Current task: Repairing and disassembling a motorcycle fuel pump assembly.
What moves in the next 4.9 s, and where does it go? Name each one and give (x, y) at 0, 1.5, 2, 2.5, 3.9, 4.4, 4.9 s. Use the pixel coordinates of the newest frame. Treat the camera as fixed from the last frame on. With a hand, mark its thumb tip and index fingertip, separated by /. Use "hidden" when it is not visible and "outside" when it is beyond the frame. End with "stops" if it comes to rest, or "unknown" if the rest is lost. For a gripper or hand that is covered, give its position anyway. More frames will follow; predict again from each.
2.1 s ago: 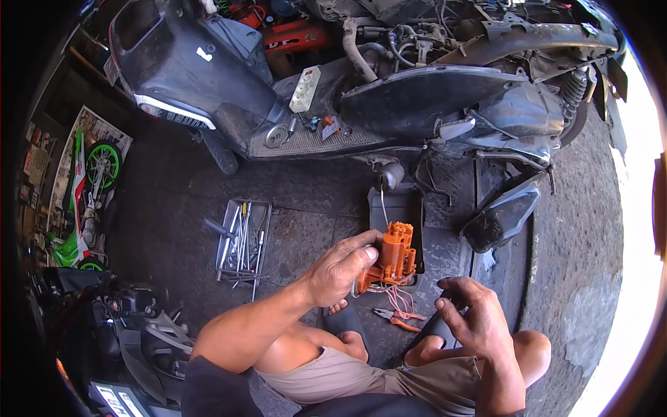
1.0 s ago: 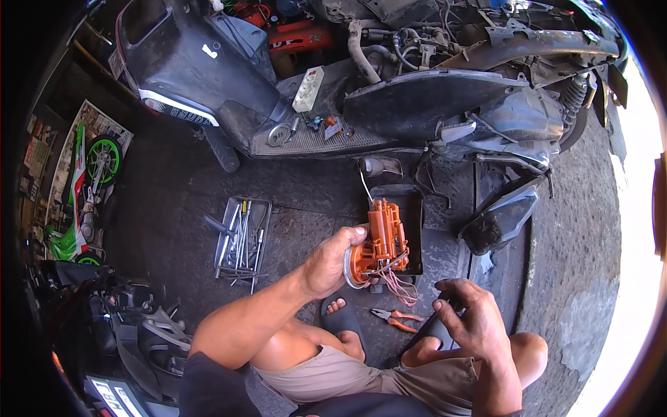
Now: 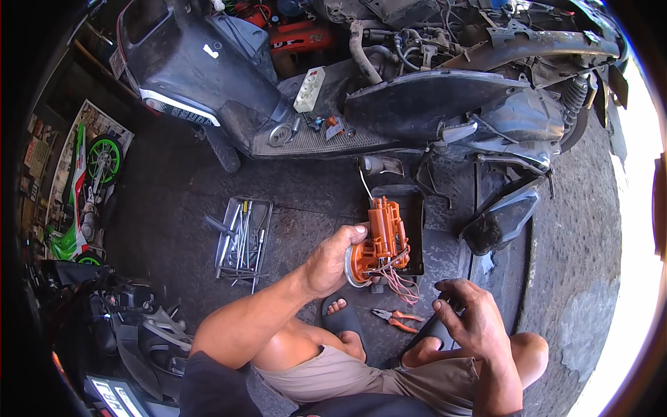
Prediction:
orange fuel pump assembly: (381, 244) (380, 244) (385, 242) (433, 284) (258, 207) (267, 188) (282, 183)
orange-handled pliers: (396, 318) (396, 318) (396, 318) hidden (271, 260) (288, 269) (299, 244)
left hand: (361, 223)/(396, 232) (359, 227)/(397, 233) (360, 224)/(397, 231) (421, 288)/(407, 286) (258, 225)/(252, 227) (265, 209)/(259, 211) (273, 213)/(272, 211)
right hand: (441, 304)/(443, 288) (438, 306)/(442, 290) (436, 306)/(438, 290) (394, 316)/(396, 308) (265, 257)/(268, 259) (281, 267)/(285, 268) (281, 254)/(291, 266)

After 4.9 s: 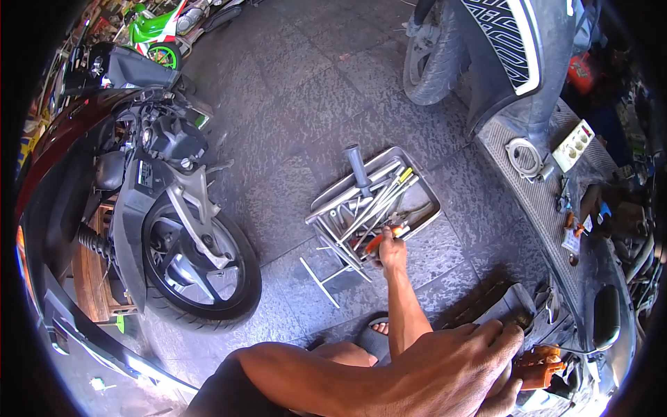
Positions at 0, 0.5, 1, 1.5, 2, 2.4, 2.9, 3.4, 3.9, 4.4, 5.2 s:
orange fuel pump assembly: (532, 369) (480, 342) (480, 349) (482, 363) (493, 376) (467, 362) (454, 343) (455, 346) (453, 343) (455, 342) (494, 401)
orange-handled pliers: (382, 239) (340, 238) (353, 229) stops
T-handle tool with gray grip: (359, 169) (359, 169) (359, 169) (359, 169) (359, 169) (359, 169) (316, 185) (321, 187) (316, 190) (325, 189) (320, 212)
left hand: (488, 370)/(478, 340) (455, 357)/(447, 322) (455, 367)/(454, 321) (478, 365)/(473, 343) (488, 386)/(501, 352) (343, 201)/(342, 196) (316, 193)/(317, 191) (326, 186)/(323, 184) (328, 187)/(331, 180) (330, 191)/(326, 191) (374, 299)/(369, 296)
right hand: (357, 232)/(354, 247) (337, 214)/(349, 221) (370, 236)/(371, 246) (496, 360)/(480, 353) (509, 378)/(503, 365) (492, 362)/(482, 356) (477, 343)/(469, 341) (477, 345)/(468, 342) (476, 344)/(468, 338) (474, 340)/(469, 335) (512, 409)/(510, 394)

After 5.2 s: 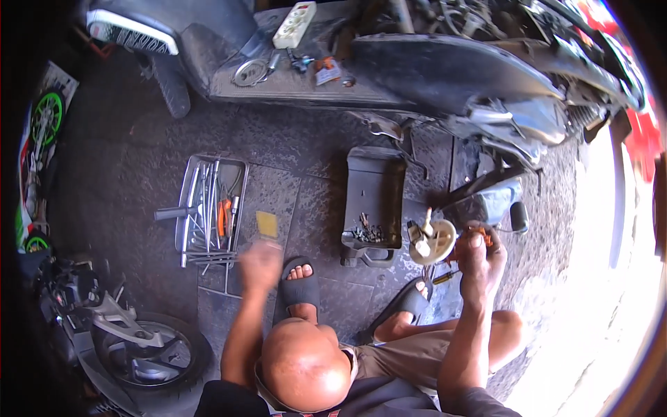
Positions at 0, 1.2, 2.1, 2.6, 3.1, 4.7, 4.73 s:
orange fuel pump assembly: (450, 242) (446, 229) (368, 236) (385, 238) (390, 235) (394, 269) (398, 270)
yellow and black flat screwdriver: (267, 225) hidden (385, 301) hidden hidden (434, 280) (430, 280)
left hand: (274, 253)/(272, 254) (425, 196)/(437, 207) (328, 213)/(368, 210) (336, 216)/(363, 212) (347, 215)/(377, 212) (396, 275)/(405, 239) (397, 276)/(403, 239)
right hand: (476, 232)/(467, 223) (470, 231)/(465, 226) (416, 259)/(400, 263) (378, 278)/(378, 268) (370, 296)/(376, 286) (473, 310)/(461, 281) (472, 315)/(459, 283)

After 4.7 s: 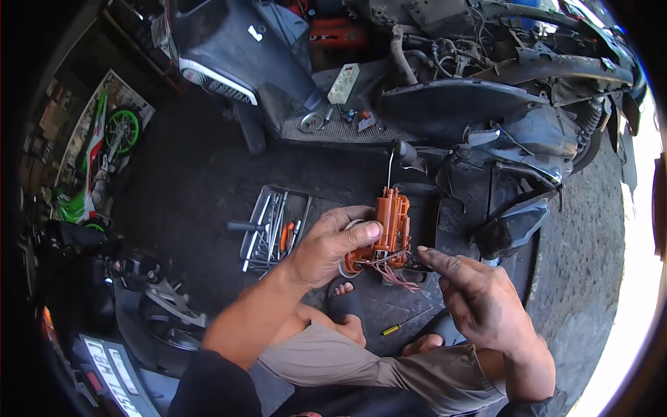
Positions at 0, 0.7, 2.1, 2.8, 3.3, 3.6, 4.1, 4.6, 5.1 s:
orange fuel pump assembly: (385, 232) (406, 238) (411, 239) (411, 240) (418, 242) (420, 244) (421, 237) (428, 232) (414, 230)
yellow and black flat screwdriver: (427, 264) (420, 268) hidden hidden (424, 263) (426, 266) (432, 266) (444, 247) (419, 251)
left hand: (374, 224)/(396, 219) (404, 224)/(415, 229) (410, 224)/(421, 241) (411, 223)/(417, 237) (424, 236)/(417, 241) (427, 247)/(414, 239) (425, 234)/(419, 228) (414, 236)/(432, 217) (400, 208)/(420, 207)
right hand: (454, 285)/(435, 249) (452, 295)/(432, 257) (447, 291)/(434, 248) (442, 288)/(435, 246) (453, 279)/(448, 264) (454, 272)/(455, 267) (460, 278)/(463, 275) (435, 263)/(437, 241) (411, 269)/(430, 243)

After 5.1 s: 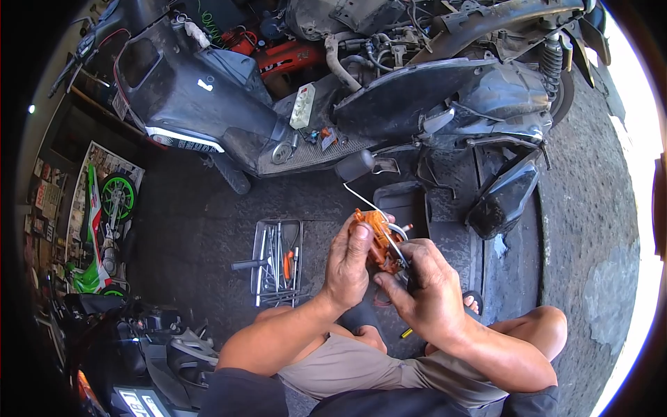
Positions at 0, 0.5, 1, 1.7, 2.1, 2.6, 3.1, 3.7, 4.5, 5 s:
orange fuel pump assembly: (379, 240) (375, 268) (377, 247) (366, 255) (372, 268) (371, 275) (371, 273) (371, 271) (380, 265) (375, 255)
yellow and black flat screwdriver: (400, 255) (420, 253) (438, 247) (399, 263) (414, 271) hidden hidden hidden hidden hidden
left hand: (356, 223)/(385, 215) (323, 200)/(353, 238) (317, 207)/(369, 206) (337, 207)/(377, 230) (360, 217)/(393, 246) (363, 224)/(395, 243) (359, 223)/(393, 243) (360, 223)/(388, 243) (363, 223)/(395, 241) (346, 220)/(378, 233)
right hand: (385, 278)/(397, 249) (400, 274)/(408, 260) (411, 251)/(410, 249) (424, 281)/(410, 250) (427, 299)/(399, 269) (416, 303)/(391, 279) (410, 303)/(388, 276) (395, 324)/(388, 273) (423, 310)/(395, 267) (414, 299)/(394, 258)

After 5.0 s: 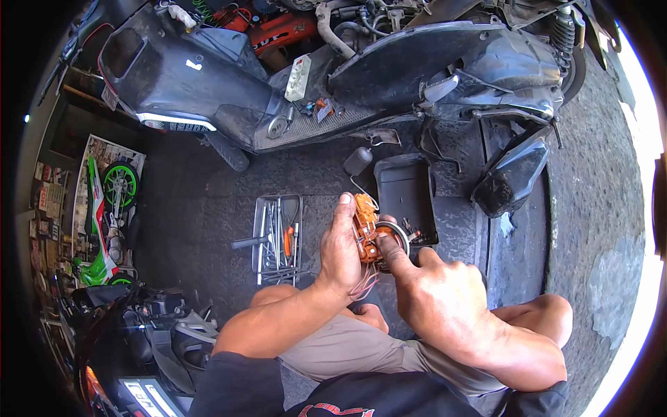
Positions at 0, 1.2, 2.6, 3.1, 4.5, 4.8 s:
orange fuel pump assembly: (371, 234) (371, 226) (390, 245) (390, 249) (379, 233) (380, 232)
yellow and black flat screwdriver: hidden (419, 240) (402, 247) (405, 242) (407, 223) (389, 231)
left hand: (338, 196)/(373, 210) (334, 184)/(369, 197) (384, 245)/(382, 246) (381, 227)/(404, 245) (360, 219)/(382, 217) (358, 219)/(384, 221)
right hand: (411, 284)/(389, 239) (404, 267)/(409, 234) (412, 268)/(406, 247) (415, 267)/(405, 247) (413, 258)/(409, 238) (400, 262)/(395, 233)

